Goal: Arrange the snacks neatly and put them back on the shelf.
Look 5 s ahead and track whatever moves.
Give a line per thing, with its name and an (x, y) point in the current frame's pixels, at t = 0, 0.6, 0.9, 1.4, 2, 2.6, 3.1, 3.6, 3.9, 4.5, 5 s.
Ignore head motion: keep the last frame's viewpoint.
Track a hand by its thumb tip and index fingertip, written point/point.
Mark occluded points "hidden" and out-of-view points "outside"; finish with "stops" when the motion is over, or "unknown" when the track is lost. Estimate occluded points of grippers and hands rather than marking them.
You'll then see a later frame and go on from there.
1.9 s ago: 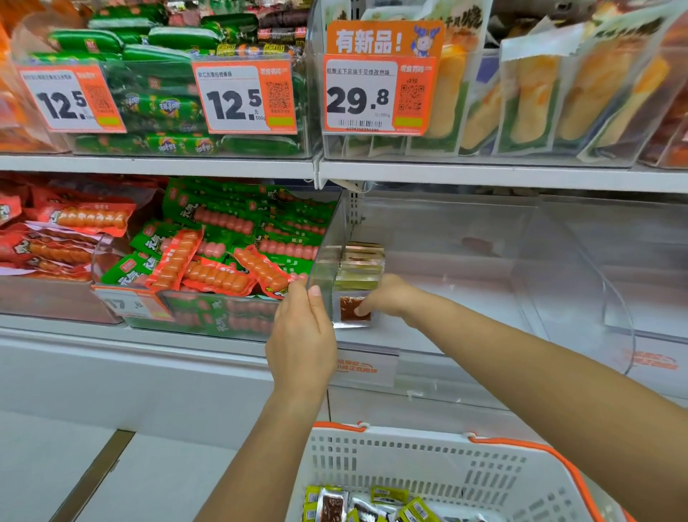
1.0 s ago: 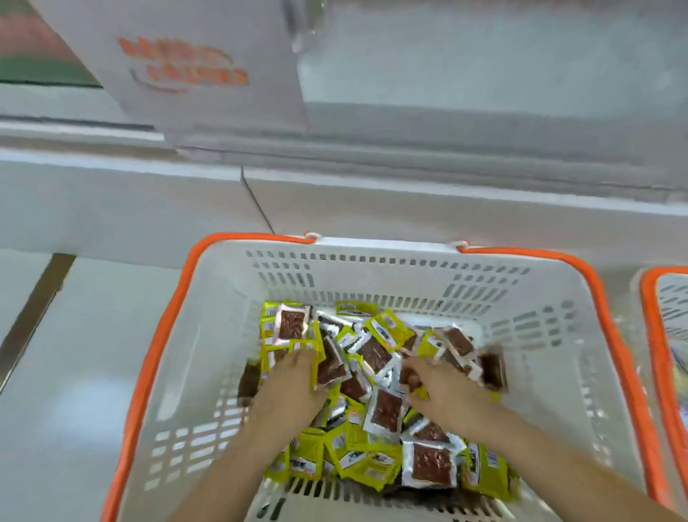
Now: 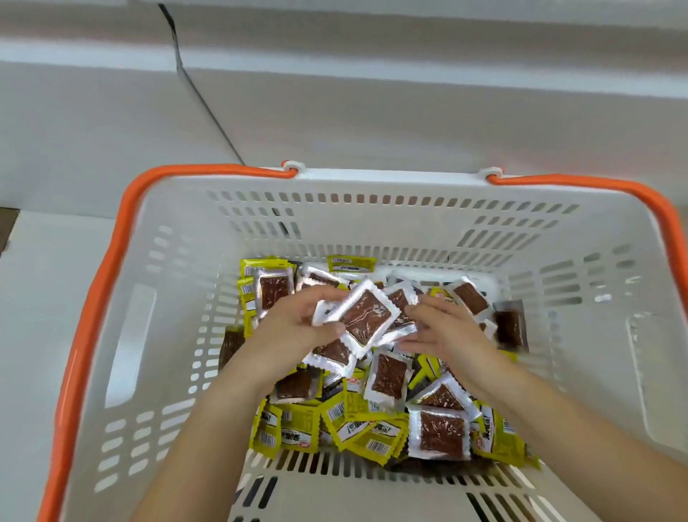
stack of brown snack packets: (374, 315) (386, 341) (405, 344) (403, 349) (398, 331) (430, 325) (445, 312) (428, 309) (423, 332) (414, 322) (417, 316)
left hand: (346, 325)/(357, 294) (384, 329)/(384, 308) (339, 309)/(333, 278) (328, 301)/(317, 300) (390, 303)/(384, 299) (323, 310)/(323, 297) (368, 309)/(365, 311) (372, 303)/(386, 300) (373, 328)/(395, 330) (379, 296)/(380, 302) (408, 280)/(377, 261)
right hand: (400, 304)/(399, 301) (403, 320)/(389, 317) (411, 327)/(410, 321) (410, 326)/(418, 320) (396, 336)/(399, 322) (433, 315)/(450, 305) (447, 304)/(468, 304) (430, 307)/(435, 287) (428, 304)/(409, 294) (431, 303)/(437, 290) (415, 322)/(418, 288)

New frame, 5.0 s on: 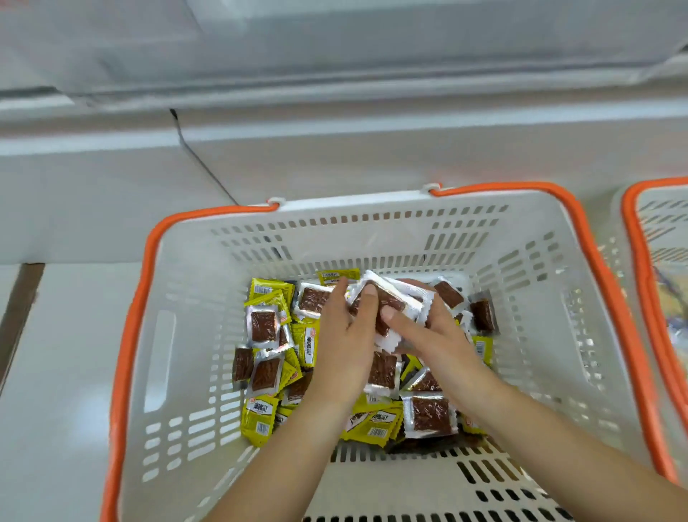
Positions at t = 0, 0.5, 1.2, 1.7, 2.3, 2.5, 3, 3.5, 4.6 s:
stack of brown snack packets: (387, 308) hidden outside outside outside outside stops
stack of brown snack packets: hidden hidden hidden hidden hidden hidden (359, 314) (365, 311) (379, 309)

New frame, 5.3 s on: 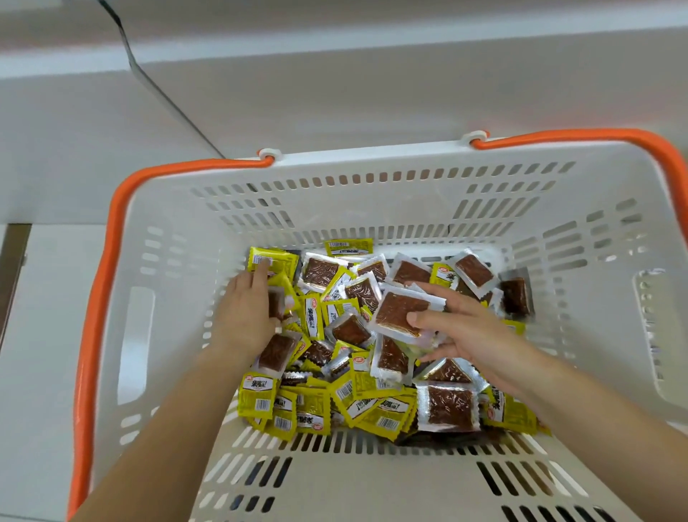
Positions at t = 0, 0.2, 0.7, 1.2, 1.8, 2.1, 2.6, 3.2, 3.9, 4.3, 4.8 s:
stack of brown snack packets: (405, 314) (405, 318) (416, 303) (400, 313) (347, 301) hidden hidden outside hidden hidden hidden
stack of brown snack packets: hidden hidden hidden hidden hidden hidden hidden hidden (380, 399) (380, 399) (392, 352)
left hand: (280, 322)/(262, 266) (291, 307)/(282, 291) (357, 338)/(404, 313) (420, 312)/(396, 265) (353, 313)/(366, 252) unknown
right hand: (403, 316)/(401, 280) (403, 313)/(401, 276) (415, 292)/(403, 272) (413, 280)/(390, 275) (428, 314)/(387, 286) unknown

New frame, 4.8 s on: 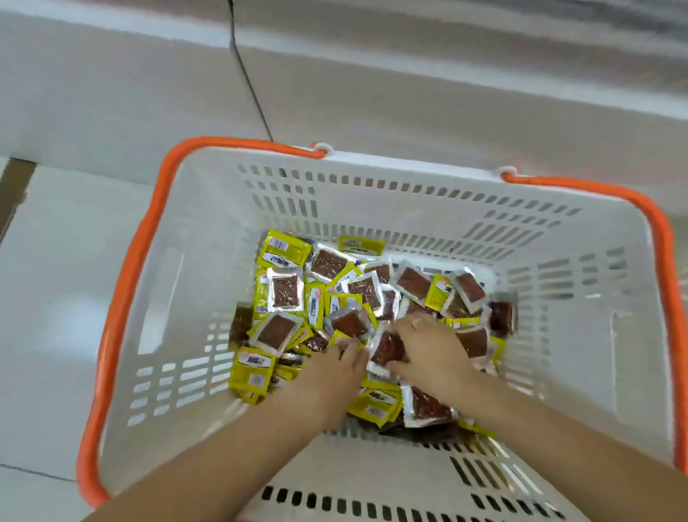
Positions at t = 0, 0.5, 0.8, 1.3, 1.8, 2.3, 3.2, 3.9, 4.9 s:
stack of brown snack packets: (388, 349) (412, 307) (392, 305) (440, 309) (406, 295) hidden hidden outside hidden
left hand: (336, 401)/(366, 342) (357, 346)/(351, 348) (355, 297)/(358, 292) (382, 337)/(374, 298) (363, 283)/(367, 276) unknown
right hand: (382, 357)/(385, 320) (419, 315)/(422, 313) (419, 309)/(427, 288) (443, 302)/(447, 294) (428, 292)/(442, 263) unknown

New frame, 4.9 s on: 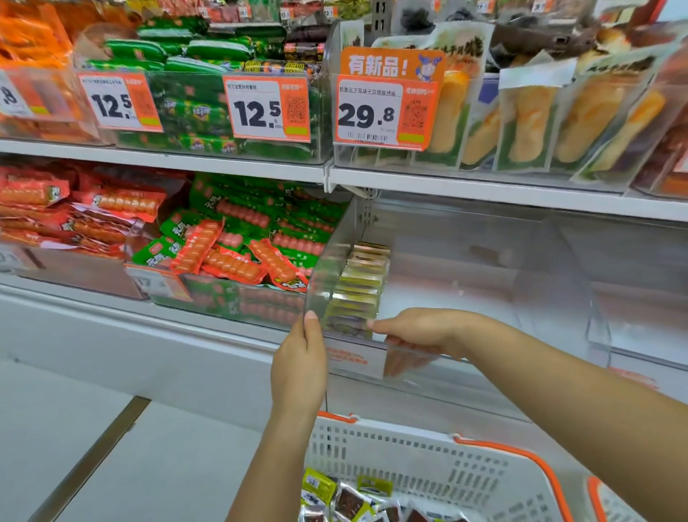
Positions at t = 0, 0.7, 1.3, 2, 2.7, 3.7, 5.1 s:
left hand: (307, 312)/(317, 318) (304, 310)/(318, 330) (307, 310)/(313, 347) (325, 499)/(329, 481) outside outside/(380, 506) (407, 515)/(403, 497)
right hand: (364, 320)/(376, 358) (372, 287)/(379, 339) (401, 227)/(382, 251) (449, 461)/(431, 471) outside outside outside

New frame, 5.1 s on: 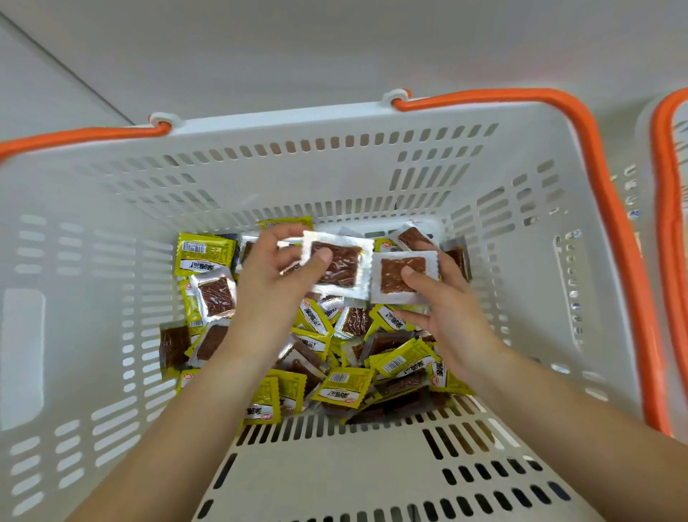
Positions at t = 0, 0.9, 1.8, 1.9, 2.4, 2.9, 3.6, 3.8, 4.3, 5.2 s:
stack of brown snack packets: (403, 276) (389, 308) (374, 293) (366, 290) (362, 307) hidden hidden hidden hidden hidden
left hand: (326, 251)/(316, 228) (327, 301)/(310, 255) (369, 292)/(353, 290) (357, 284)/(339, 259) (364, 297)/(358, 267) unknown
right hand: (404, 268)/(408, 243) (384, 292)/(396, 266) (390, 272)/(389, 255) (387, 277)/(383, 261) (363, 305)/(363, 275) unknown

